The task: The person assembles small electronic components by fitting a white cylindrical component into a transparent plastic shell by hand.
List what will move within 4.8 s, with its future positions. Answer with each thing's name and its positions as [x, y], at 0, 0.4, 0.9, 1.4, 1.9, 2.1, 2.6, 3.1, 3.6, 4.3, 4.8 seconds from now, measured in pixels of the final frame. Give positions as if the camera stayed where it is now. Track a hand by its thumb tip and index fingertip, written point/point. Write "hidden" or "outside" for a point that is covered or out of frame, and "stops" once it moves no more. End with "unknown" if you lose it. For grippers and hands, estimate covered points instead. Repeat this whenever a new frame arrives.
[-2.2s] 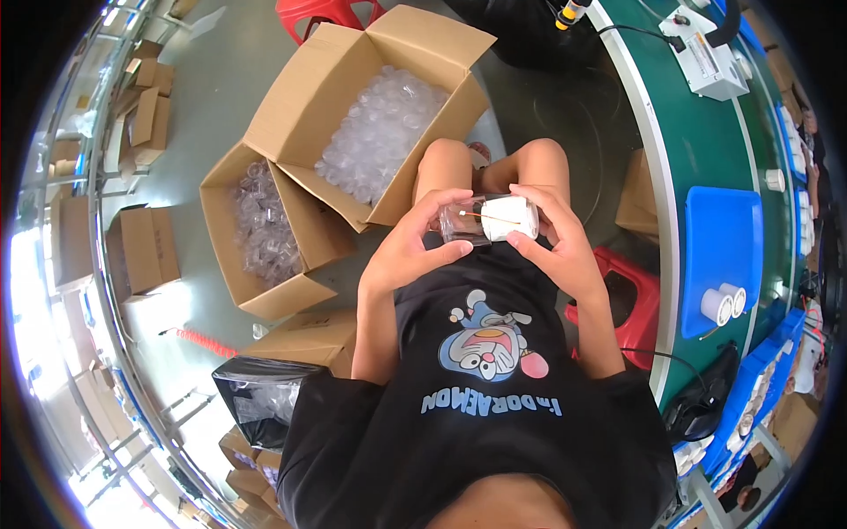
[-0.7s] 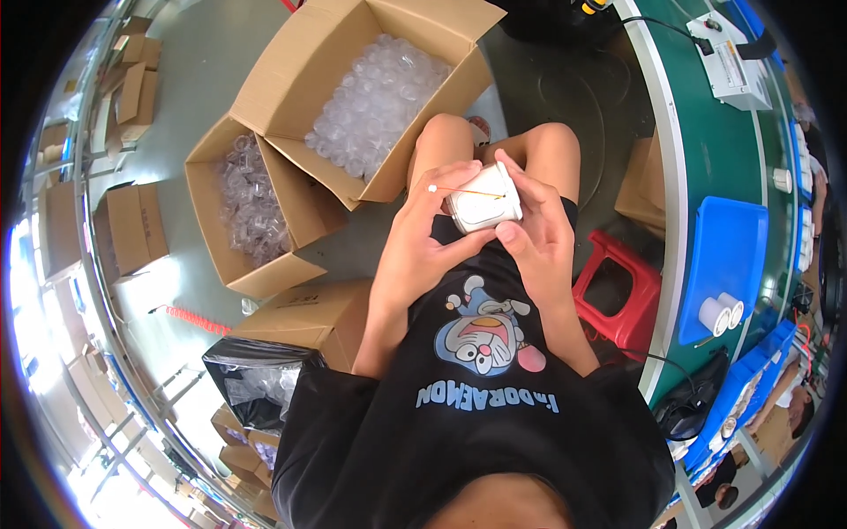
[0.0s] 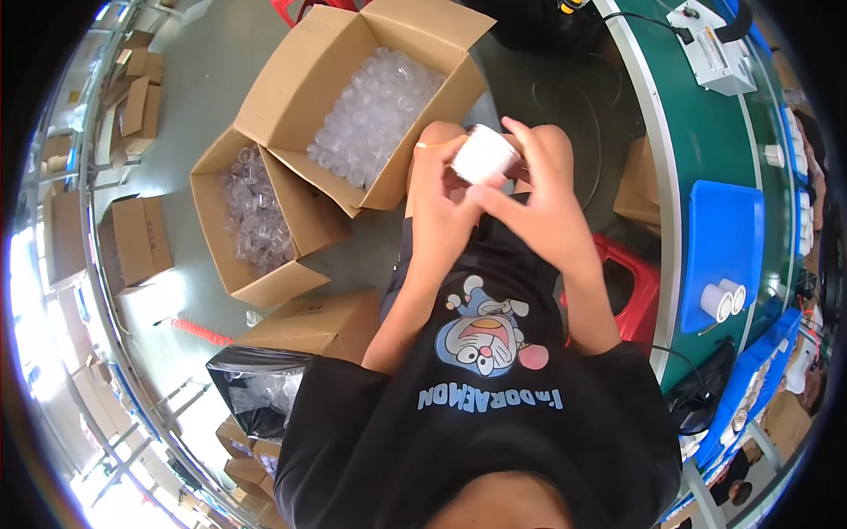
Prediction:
white cylindrical component with wire: [484, 156] [488, 161] [650, 212] [778, 206] [781, 185] stops
transparent plastic shell: [482, 159] [485, 164] [638, 212] [776, 206] [780, 188] stops
white cylindrical component with wire: [716, 302] [716, 302] [716, 302] [716, 302] [716, 302] [715, 302] [691, 175] [580, 41] [570, 191] [576, 161] [510, 166]
transparent plastic shell: hidden hidden hidden hidden hidden hidden hidden hidden [516, 56] [490, 171] [486, 212]
left hand: [487, 180]/[475, 144] [472, 172]/[483, 141] [498, 215]/[484, 144] [379, 243]/[373, 228] [372, 265]/[371, 270] [384, 192]/[377, 196] [402, 145]/[391, 143] [424, 138]/[403, 132] [531, 66]/[508, 46] [486, 147]/[504, 150] [482, 180]/[499, 165]
right hand: [489, 185]/[510, 131] [559, 187]/[540, 169] [625, 254]/[645, 187] [772, 205]/[786, 214] [739, 270]/[747, 254] [712, 320]/[725, 288] [714, 182]/[701, 162] [589, 39]/[563, 28] [597, 185]/[578, 181] [579, 175]/[594, 150] [523, 183]/[532, 141]

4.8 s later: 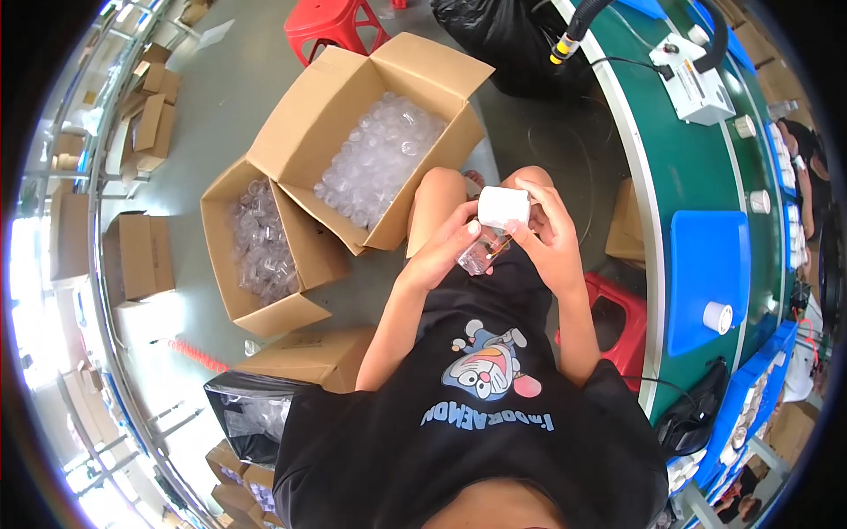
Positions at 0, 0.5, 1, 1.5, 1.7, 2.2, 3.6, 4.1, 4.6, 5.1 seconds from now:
white cylindrical component with wire: [503, 208] [504, 236] [484, 258] [481, 264] [483, 267] [489, 261] [543, 244] [670, 264] [695, 245] [774, 229]
transparent plastic shell: [482, 250] [475, 260] [476, 268] [476, 271] [477, 273] [487, 263] [538, 245] [667, 261] [709, 242] [773, 229]
left hand: [478, 221]/[494, 208] [480, 231]/[491, 215] [478, 237]/[485, 220] [466, 231]/[494, 236] [468, 231]/[499, 238] [461, 226]/[487, 225] [535, 268]/[537, 212] [581, 289]/[581, 258] [630, 265]/[631, 285] [377, 225]/[385, 232]
right hand: [515, 223]/[523, 185] [516, 226]/[512, 215] [490, 228]/[484, 238] [503, 270]/[489, 242] [505, 270]/[494, 244] [489, 290]/[499, 237] [576, 250]/[558, 223] [642, 302]/[666, 251] [686, 271]/[707, 238] [755, 215]/[768, 220]

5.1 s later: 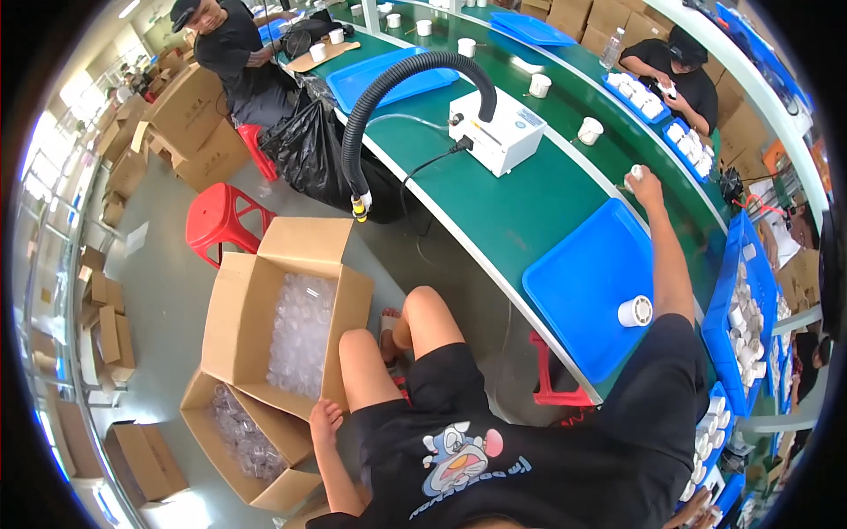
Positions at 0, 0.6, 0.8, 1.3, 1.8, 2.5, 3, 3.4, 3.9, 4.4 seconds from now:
white cylindrical component with wire: [637, 173] [571, 163] stops
transparent plastic shell: [635, 175] [570, 164] stops
white cylindrical component with wire: [635, 312] [612, 295] [555, 276] [378, 240] [394, 288] [463, 362] [388, 362] [385, 399] [379, 417] [372, 399]
transparent plastic shell: hidden hidden hidden hidden [306, 349] [369, 228] [337, 394] [348, 419] [326, 380] [345, 387]
left hand: [316, 406]/[326, 408] [335, 385]/[339, 388] [324, 374]/[322, 375] [340, 331]/[326, 342] [303, 342]/[306, 346] [354, 217]/[369, 221] [320, 391]/[344, 365] [330, 422]/[364, 387] [308, 381]/[325, 364] [345, 395]/[341, 370]
right hand: [617, 176]/[632, 166] [617, 284]/[633, 266] [569, 255]/[569, 249] [403, 229]/[386, 232] [412, 271]/[394, 281] [479, 341]/[459, 342] [414, 345]/[394, 328] [405, 378]/[381, 373] [397, 422]/[378, 391] [393, 409]/[382, 378]

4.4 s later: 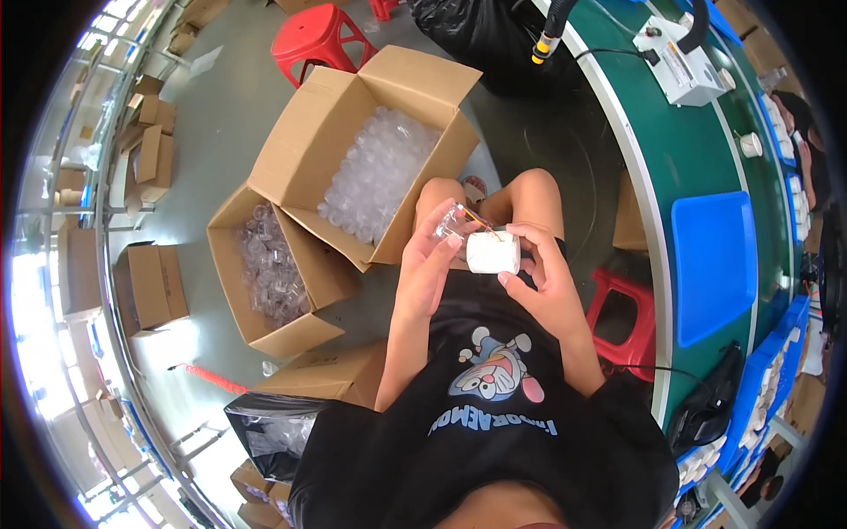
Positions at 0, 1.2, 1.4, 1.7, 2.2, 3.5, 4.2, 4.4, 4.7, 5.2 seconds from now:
white cylindrical component with wire: [494, 253] [494, 264] [494, 267] [497, 269] [497, 265] [493, 233] [654, 245] [748, 208] [764, 192] hidden
transparent plastic shell: [455, 226] [485, 267] [485, 270] [491, 271] [493, 267] [491, 234] [650, 244] [744, 207] [763, 193] hidden
left hand: [454, 235]/[457, 205] [499, 302]/[478, 236] [500, 302]/[478, 239] [509, 306]/[486, 244] [515, 299]/[489, 245] [499, 256]/[457, 198] [431, 256]/[418, 227] [390, 268]/[379, 252] [339, 308]/[336, 302] [295, 396]/[304, 393]
right hand: [505, 276]/[512, 233] [516, 295]/[512, 226] [517, 295]/[511, 229] [525, 291]/[514, 229] [518, 287]/[512, 227] [546, 231]/[518, 220] [662, 274]/[688, 238] [749, 226]/[761, 215] [769, 196]/[778, 200] [746, 149]/[759, 153]

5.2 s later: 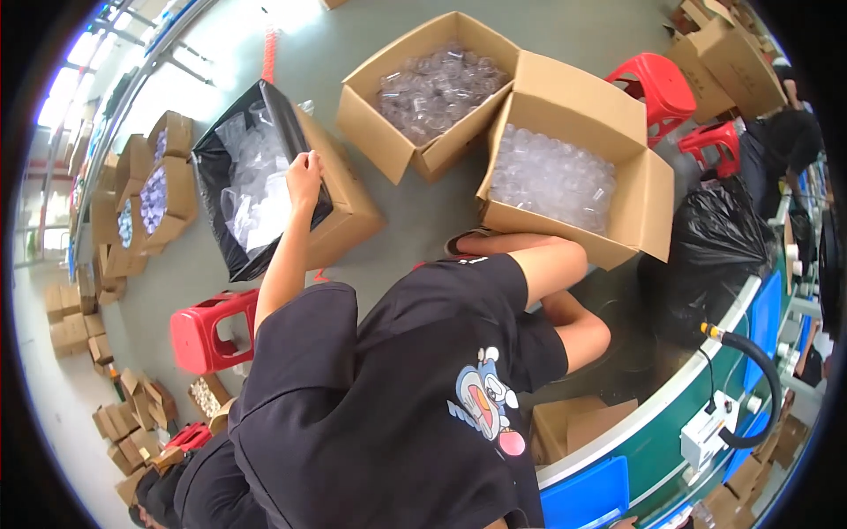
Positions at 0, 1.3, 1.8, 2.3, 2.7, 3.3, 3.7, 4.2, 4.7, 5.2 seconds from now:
empty blue plastic tray: [582, 497] [582, 497] [589, 487] [589, 496] [599, 513] [586, 518] [625, 514] [657, 455] [562, 355] [578, 265]
left hand: [319, 152]/[324, 160] [521, 278]/[540, 244] [533, 272]/[545, 244] [611, 450]/[632, 439] [629, 457]/[630, 455] [628, 460]/[630, 461] [641, 451]/[641, 453] [654, 389]/[658, 391] [591, 280]/[589, 290] [564, 245]/[556, 255]
right hand: [651, 497]/[650, 509] [581, 484]/[580, 495] [581, 497]/[581, 505] [569, 528]/outside outside outside/[552, 528] [566, 526]/[569, 519] [577, 510]/[575, 512] [602, 501]/[600, 511] [616, 516]/[620, 523]

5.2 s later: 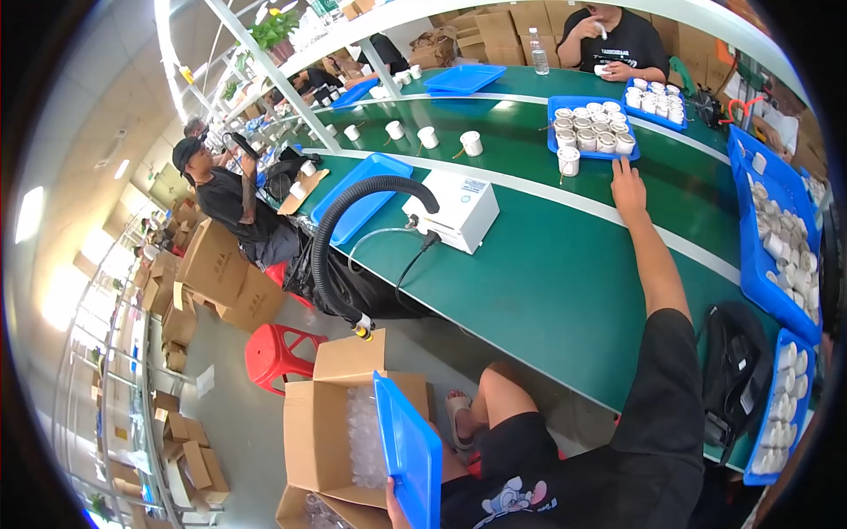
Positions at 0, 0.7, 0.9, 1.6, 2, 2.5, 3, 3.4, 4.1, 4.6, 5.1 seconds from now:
empty blue plastic tray: [408, 450] [498, 434] [499, 449] [503, 438] [492, 421] [498, 377] [616, 169] [620, 151] [620, 151] [620, 151] hidden
blue tray of white components: [592, 128] [594, 129] [596, 131] [660, 175] [647, 242] [632, 308] stops
left hand: [392, 474]/[410, 466] [427, 474]/[436, 468] [427, 485]/[434, 479] [428, 474]/[436, 467] [431, 469]/[430, 464] [425, 444]/[425, 436] [443, 420]/[452, 406] [404, 508]/[411, 504] [420, 491]/[427, 488] [390, 446]/[392, 447] [422, 400]/[411, 406]
right hand: [620, 179]/[622, 164] [627, 163]/[633, 155] [630, 164]/[635, 159] [690, 213]/[688, 211] [679, 307]/[677, 301] [602, 411]/[603, 386] [664, 207]/[662, 204] [666, 170]/[667, 176] [654, 209]/[664, 196] [644, 224]/[647, 209] [641, 179]/[648, 160]

